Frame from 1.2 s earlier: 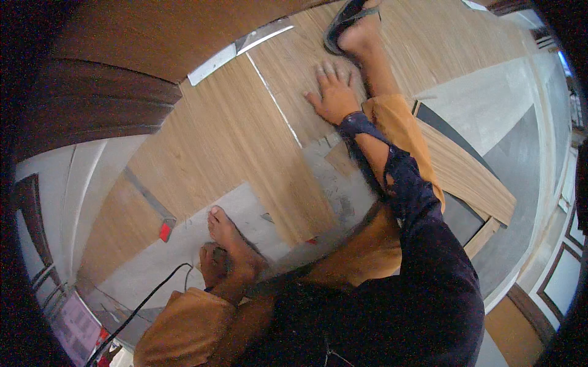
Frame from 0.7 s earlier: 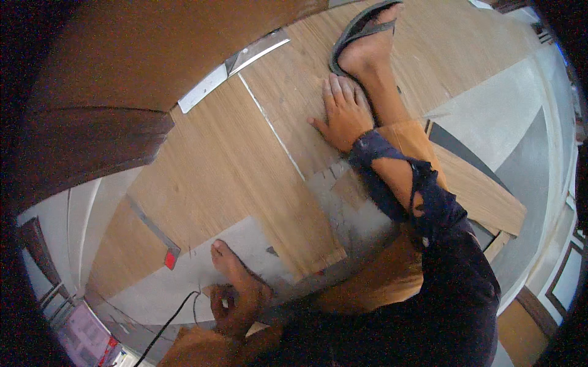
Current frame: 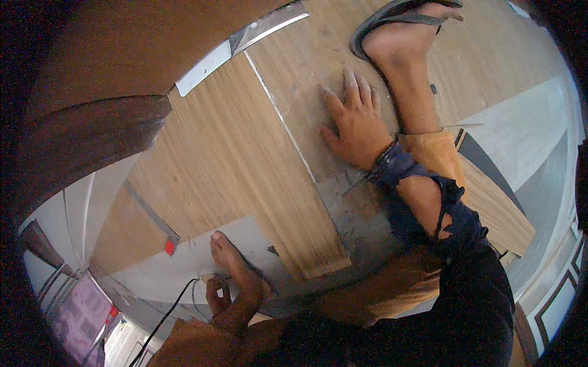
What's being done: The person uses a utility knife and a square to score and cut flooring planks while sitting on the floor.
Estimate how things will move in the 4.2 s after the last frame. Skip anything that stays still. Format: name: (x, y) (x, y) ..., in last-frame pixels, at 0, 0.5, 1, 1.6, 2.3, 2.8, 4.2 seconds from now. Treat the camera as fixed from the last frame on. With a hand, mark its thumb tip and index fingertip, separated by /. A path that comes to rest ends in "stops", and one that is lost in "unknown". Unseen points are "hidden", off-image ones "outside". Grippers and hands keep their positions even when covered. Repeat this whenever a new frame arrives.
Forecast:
left hand: (220, 237)/(221, 237) (220, 235)/(217, 235) (227, 241)/(220, 237) (224, 237)/(219, 234) (223, 236)/(220, 233) (221, 243)/(220, 239) (188, 263)/(189, 258)
right hand: (327, 126)/(325, 86) (296, 179)/(290, 136) (308, 147)/(313, 102) (321, 116)/(342, 76) (288, 179)/(280, 155) (291, 178)/(280, 141) (414, 99)/(442, 85)

